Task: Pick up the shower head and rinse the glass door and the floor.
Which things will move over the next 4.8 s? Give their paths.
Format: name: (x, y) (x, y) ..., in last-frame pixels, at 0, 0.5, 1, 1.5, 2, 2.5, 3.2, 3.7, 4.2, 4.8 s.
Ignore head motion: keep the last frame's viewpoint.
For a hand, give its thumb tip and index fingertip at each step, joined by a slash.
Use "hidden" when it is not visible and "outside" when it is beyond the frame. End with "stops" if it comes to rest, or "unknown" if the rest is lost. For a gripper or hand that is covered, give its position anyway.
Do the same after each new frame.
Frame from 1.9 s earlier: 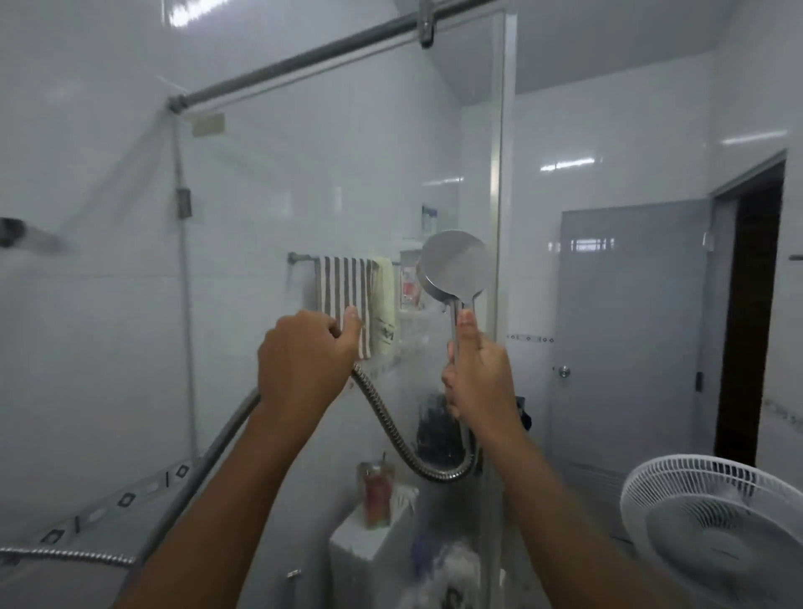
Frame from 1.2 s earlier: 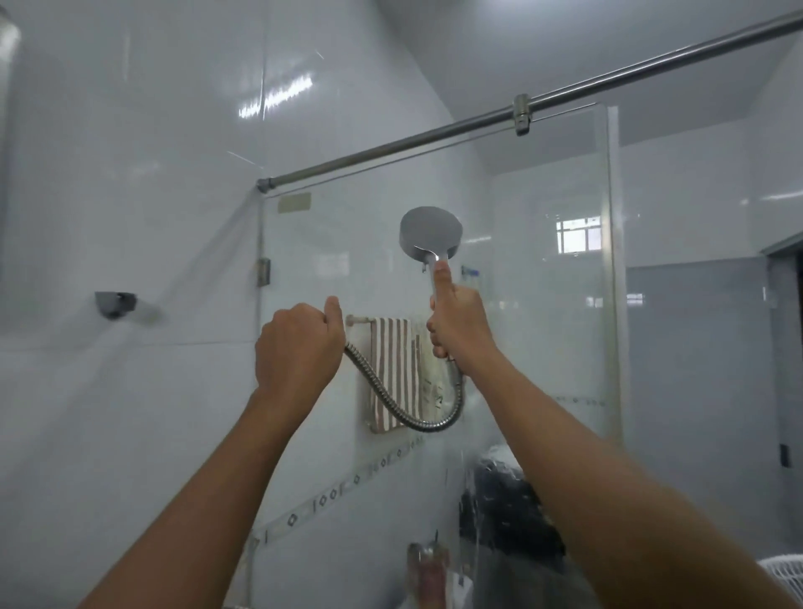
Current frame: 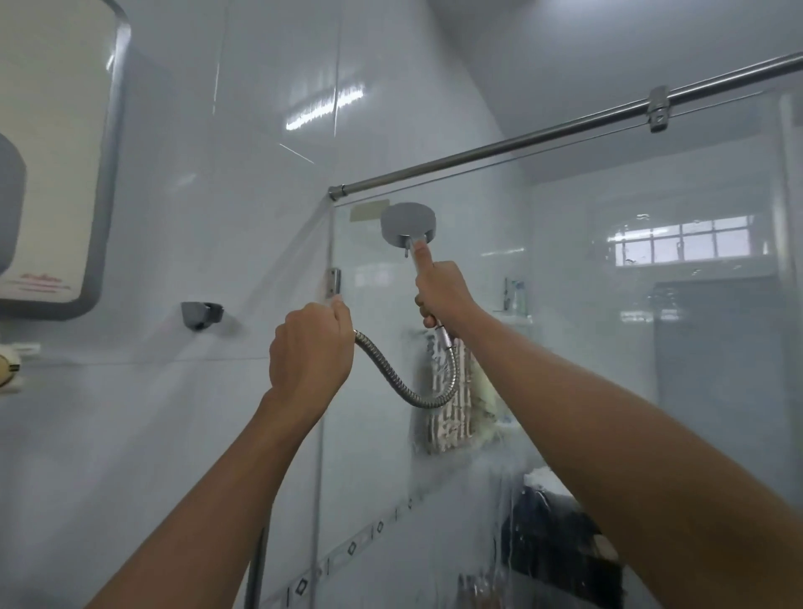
chrome shower head: (410, 235) (657, 170) (667, 261) (462, 309) (370, 293) (414, 379) outside outside outside (512, 557)
metal shower hose: (369, 347) (560, 341) (583, 429) (393, 479) (337, 454) (333, 569) outside outside outside outside
left hand: (335, 290)/(331, 345) (517, 275)/(513, 338) (537, 349)/(532, 416) (355, 421)/(350, 483) (303, 407)/(302, 459) (297, 512)/(292, 583) outside outside outside outside
right hand: (418, 237)/(423, 285) (669, 172)/(664, 236) (700, 263)/(689, 333) (475, 314)/(476, 366) (375, 299)/(380, 342) (417, 389)/(417, 434) outside outside outside (530, 588)/outside

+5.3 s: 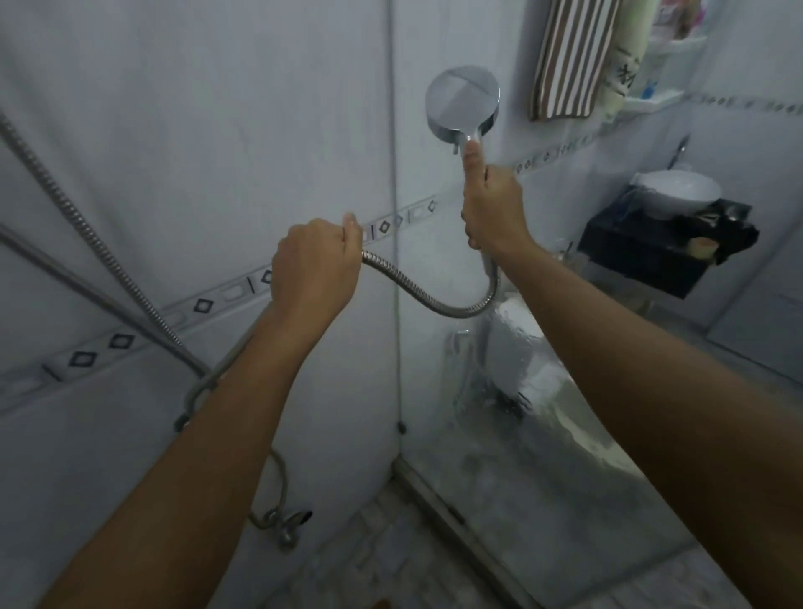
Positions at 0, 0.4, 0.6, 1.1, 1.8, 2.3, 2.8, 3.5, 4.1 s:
chrome shower head: (464, 119) (418, 250) (371, 329) outside outside outside outside (566, 589) (529, 496)
metal shower hose: (376, 262) (327, 338) (289, 438) outside outside outside outside outside outside
left hand: (351, 207)/(344, 262) (312, 262)/(272, 317) (269, 356)/(222, 421) outside outside outside outside outside outside
right hand: (470, 139)/(471, 195) (425, 261)/(412, 303) (379, 341)/(364, 386) outside outside outside outside outside (535, 511)/(528, 557)

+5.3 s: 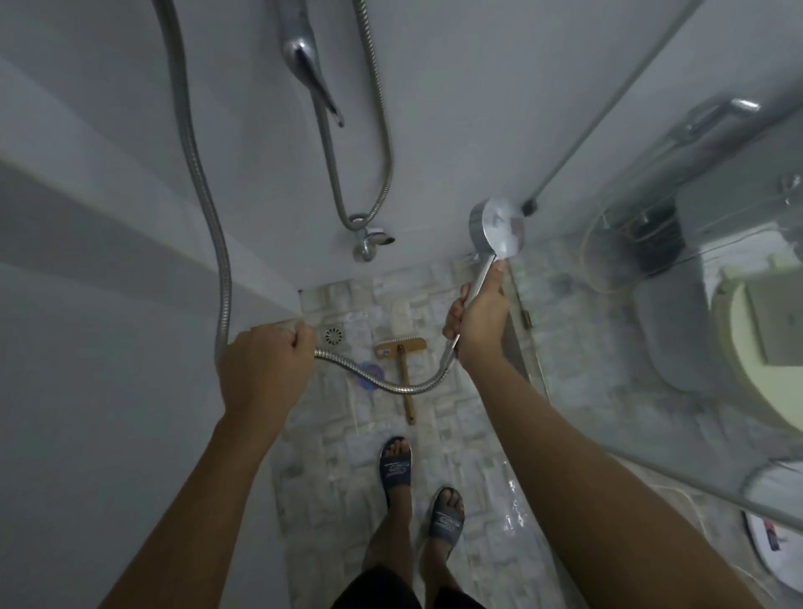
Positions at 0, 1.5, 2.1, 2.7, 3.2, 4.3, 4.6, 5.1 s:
chrome shower head: (496, 240) (256, 291) (245, 459) (269, 536) (363, 549) (750, 565) (775, 502) (704, 364)
metal shower hose: (329, 357) (166, 502) outside outside outside outside (543, 568) (509, 467)
left hand: (294, 320)/(288, 360) (114, 491)/(125, 546) outside outside outside (480, 587)/outside (515, 535)/(504, 586) (484, 433)/(470, 474)
right hand: (497, 259)/(462, 299) (281, 307)/(266, 361) (277, 469)/(276, 528) (296, 548)/(293, 606) (379, 571)/outside (748, 607)/(672, 603) (765, 535)/(709, 552) (705, 395)/(649, 422)

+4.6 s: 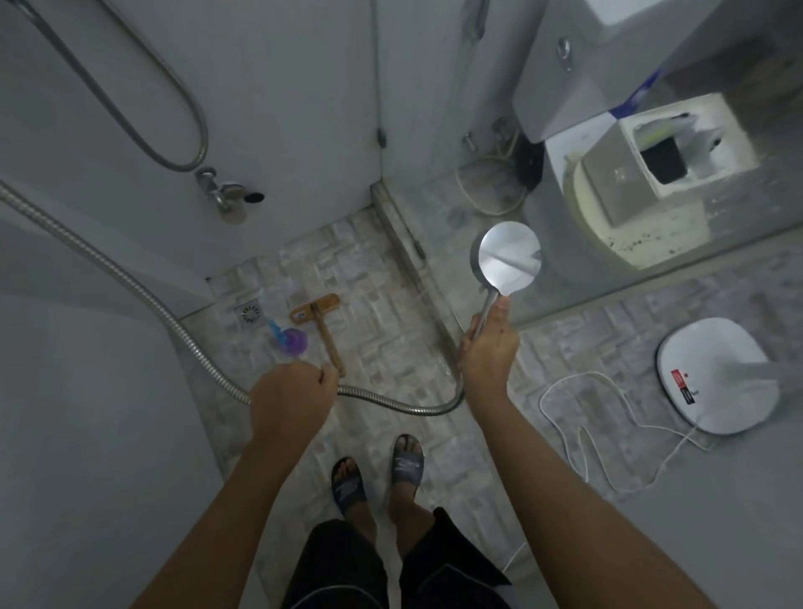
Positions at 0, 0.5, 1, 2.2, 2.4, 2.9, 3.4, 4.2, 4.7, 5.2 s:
chrome shower head: (504, 269) (434, 175) (356, 65) (172, 174) (196, 207) (200, 298) (128, 365) (31, 235) (103, 384) (240, 377)
metal shower hose: (350, 390) (313, 317) (241, 239) (115, 381) (136, 407) (138, 501) (65, 524) outside (3, 523) (134, 504)
left hand: (324, 370)/(309, 408) (285, 294)/(274, 328) (209, 219)/(205, 252) (75, 379)/(83, 419) (100, 402)/(109, 446) (100, 498)/(100, 549) (26, 508)/(21, 559) outside outside (103, 478)/(84, 526)
right hand: (501, 298)/(475, 332) (435, 198)/(417, 244) (360, 83)/(345, 134) (186, 189)/(183, 240) (214, 220)/(213, 275) (218, 314)/(213, 366) (151, 375)/(145, 429) (49, 252)/(41, 299) (118, 396)/(102, 445) (253, 393)/(232, 441)

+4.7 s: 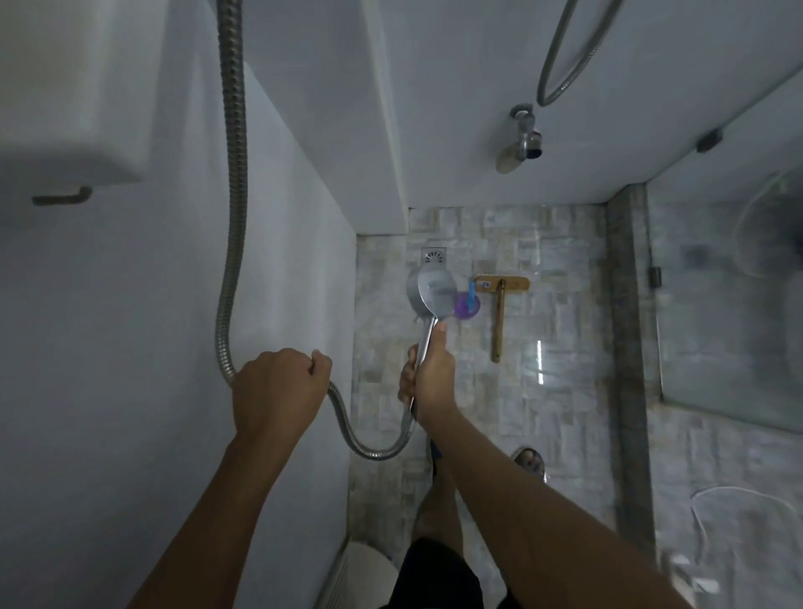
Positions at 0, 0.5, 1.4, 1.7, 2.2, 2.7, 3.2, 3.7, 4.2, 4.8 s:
chrome shower head: (433, 303) (586, 369) outside outside outside outside outside outside hidden hidden
metal shower hose: (336, 397) (447, 441) (657, 403) (615, 306) (528, 210) (596, 92) outside outside outside hidden
left hand: (312, 354)/(299, 401) (427, 402)/(415, 444) (671, 364)/(637, 393) (621, 263)/(585, 296) (517, 162)/(501, 201) outside/(580, 44) outside outside outside unknown
right hand: (441, 322)/(411, 361) (593, 393)/(550, 430) outside outside outside/(735, 133) outside/(767, 75) outside outside unknown

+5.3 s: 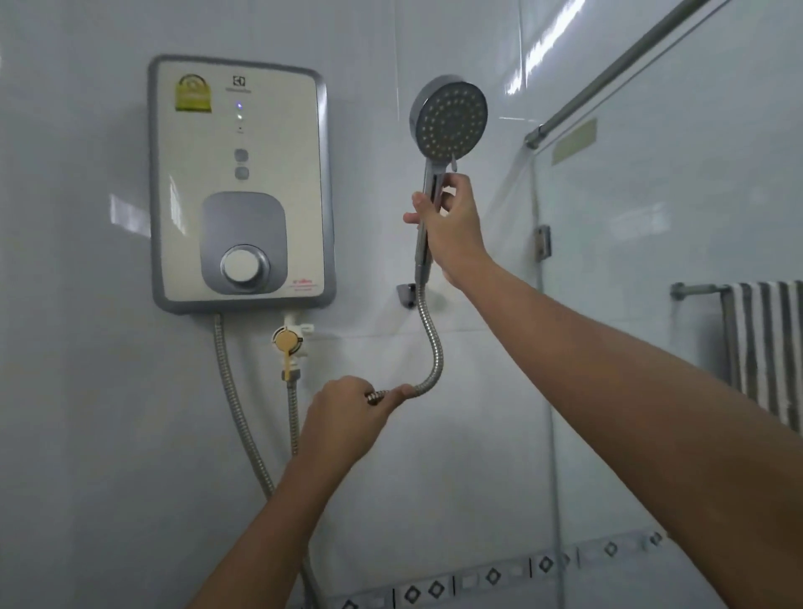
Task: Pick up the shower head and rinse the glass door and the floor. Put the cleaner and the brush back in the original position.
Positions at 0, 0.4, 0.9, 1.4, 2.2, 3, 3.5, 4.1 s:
chrome shower head: (444, 141) (434, 150) (425, 179) (423, 178) hidden hidden hidden hidden
metal shower hose: (375, 397) (380, 380) (398, 393) (408, 421) outside hidden hidden hidden
left hand: (411, 385)/(359, 416) (412, 364)/(365, 395) (424, 377)/(381, 407) (429, 399)/(392, 434) outside outside outside unknown
right hand: (418, 195)/(432, 188) (411, 200)/(425, 193) (403, 224)/(420, 216) (409, 245)/(421, 231) outside outside outside outside

